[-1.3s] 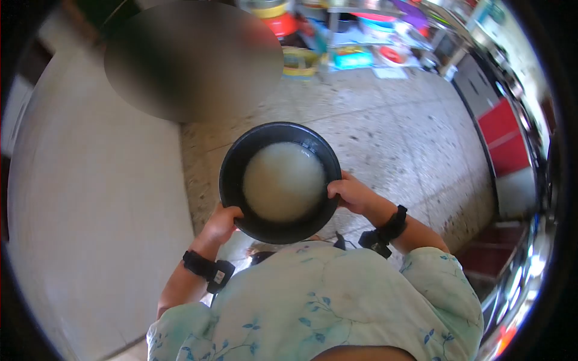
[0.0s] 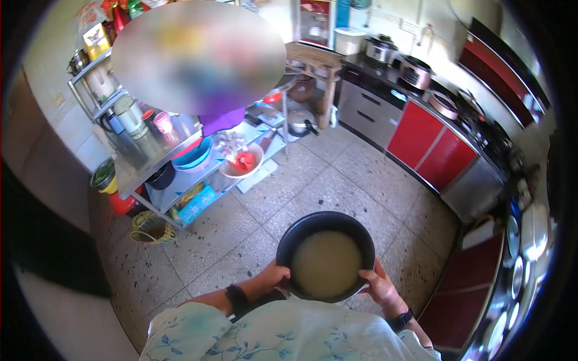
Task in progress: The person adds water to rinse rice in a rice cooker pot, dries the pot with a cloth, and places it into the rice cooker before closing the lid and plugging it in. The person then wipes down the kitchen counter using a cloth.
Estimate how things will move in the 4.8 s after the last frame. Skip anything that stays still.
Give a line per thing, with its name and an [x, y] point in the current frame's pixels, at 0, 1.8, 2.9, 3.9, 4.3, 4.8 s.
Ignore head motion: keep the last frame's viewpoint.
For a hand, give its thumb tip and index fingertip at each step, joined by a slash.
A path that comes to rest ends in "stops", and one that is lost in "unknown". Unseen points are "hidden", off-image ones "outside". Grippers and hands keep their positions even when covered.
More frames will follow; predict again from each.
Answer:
inner pot with rice: [325, 256] [167, 140] [179, 140] [173, 161] [162, 156] [161, 156]
purple cloth: [222, 120] [188, 103] hidden [174, 131] [203, 166] [193, 150]
left hand: [289, 272]/[297, 261] [174, 153]/[180, 155] [169, 159]/[168, 157] [175, 188]/[173, 187] [175, 166]/[176, 169] [171, 168]/[172, 167]
right hand: [360, 271]/[364, 256] [195, 110]/[186, 113] [172, 130]/[169, 140] [178, 130]/[175, 140] [185, 145]/[180, 155] [174, 136]/[167, 145]

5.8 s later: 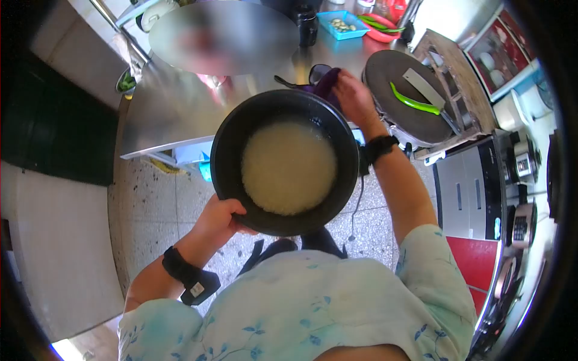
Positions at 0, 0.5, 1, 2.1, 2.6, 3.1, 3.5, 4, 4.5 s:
inner pot with rice: [285, 162] [305, 216] [425, 239] [523, 227] [544, 224] [537, 224] [530, 225] stops
purple cloth: [321, 86] [338, 92] [338, 92] hidden hidden hidden hidden hidden hidden
pink and black rice cooker lid: [506, 275] [506, 275] [506, 275] [506, 275] [506, 275] [506, 275] [506, 275] [507, 275] [527, 267]
left hand: [241, 207]/[248, 188] [260, 240]/[268, 217] [414, 228]/[417, 215] [531, 204]/[533, 205] [548, 203]/[549, 205] [541, 206]/[541, 206] [534, 205]/[535, 202] [533, 195]/[531, 194] [533, 196]/[531, 195]
right hand: [345, 79]/[337, 69] [358, 220]/[349, 205] [434, 272]/[434, 256] [520, 250]/[518, 250] unknown

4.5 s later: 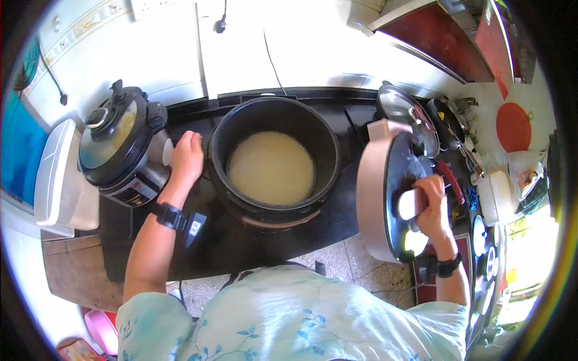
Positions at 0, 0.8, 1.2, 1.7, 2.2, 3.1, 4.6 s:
pink and black rice cooker lid: [396, 194] [262, 148] [279, 144] [280, 144] [286, 138] [273, 146] [291, 125]
left hand: [197, 132]/[197, 137] [194, 132]/[198, 139] [199, 150]/[199, 140] [205, 160]/[203, 156] [187, 182]/[191, 163] [242, 160]/[230, 119] [208, 159]/[230, 150]
right hand: [418, 193]/[416, 184] [287, 133]/[250, 107] [326, 123]/[298, 95] [324, 120]/[297, 97] [328, 118]/[299, 96] [343, 117]/[328, 115] [353, 145]/[342, 143]

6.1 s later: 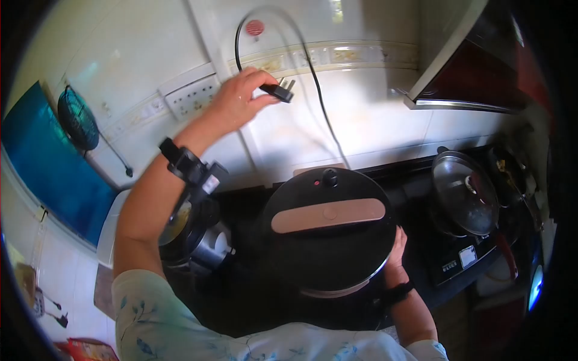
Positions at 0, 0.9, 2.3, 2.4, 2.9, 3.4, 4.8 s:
pink rice cooker body: [330, 289] [330, 289] [323, 280] [323, 281] [335, 263] stops
black power plug with cord: [280, 91] [196, 110] stops
left hand: [269, 93]/[269, 85] [193, 110]/[200, 114] [259, 230]/[266, 222] [257, 229]/[264, 222] [251, 269]/[250, 257] [357, 358]/[359, 355] [489, 287]/[487, 289]
right hand: [381, 233]/[388, 222] [388, 231]/[387, 223] [356, 286]/[379, 259] [356, 286]/[380, 259] [401, 360]/[396, 355] outside [533, 254]/[538, 251]

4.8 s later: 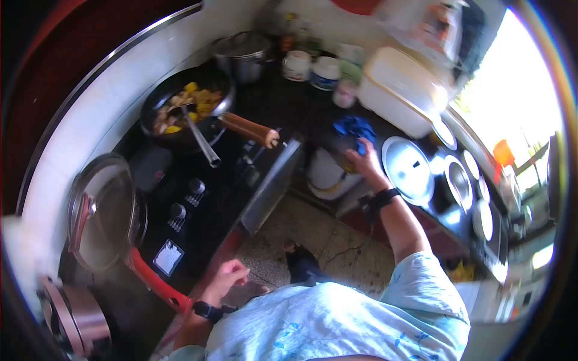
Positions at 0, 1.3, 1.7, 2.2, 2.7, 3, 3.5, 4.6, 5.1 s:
blue cloth: [355, 131] [279, 157] [250, 184] [146, 333] [121, 358] [103, 354] [135, 317] [126, 304] hidden
left hand: [247, 268]/[244, 271] [227, 330]/[229, 331] [242, 360]/[243, 360] outside outside outside outside [135, 321]/[126, 322] unknown
right hand: [347, 151]/[360, 138] [280, 147]/[276, 143] [244, 188]/[238, 184] [146, 345]/[133, 335] outside/[105, 355] [99, 360]/[90, 349] [130, 335]/[117, 329] [341, 267]/[339, 259] unknown

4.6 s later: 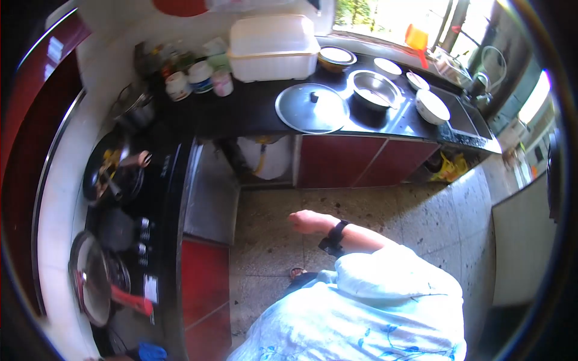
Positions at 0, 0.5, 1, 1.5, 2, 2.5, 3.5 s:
wooden chopsticks: [379, 97] [379, 97] [379, 92] [393, 82] [429, 93] [427, 104] [418, 85]

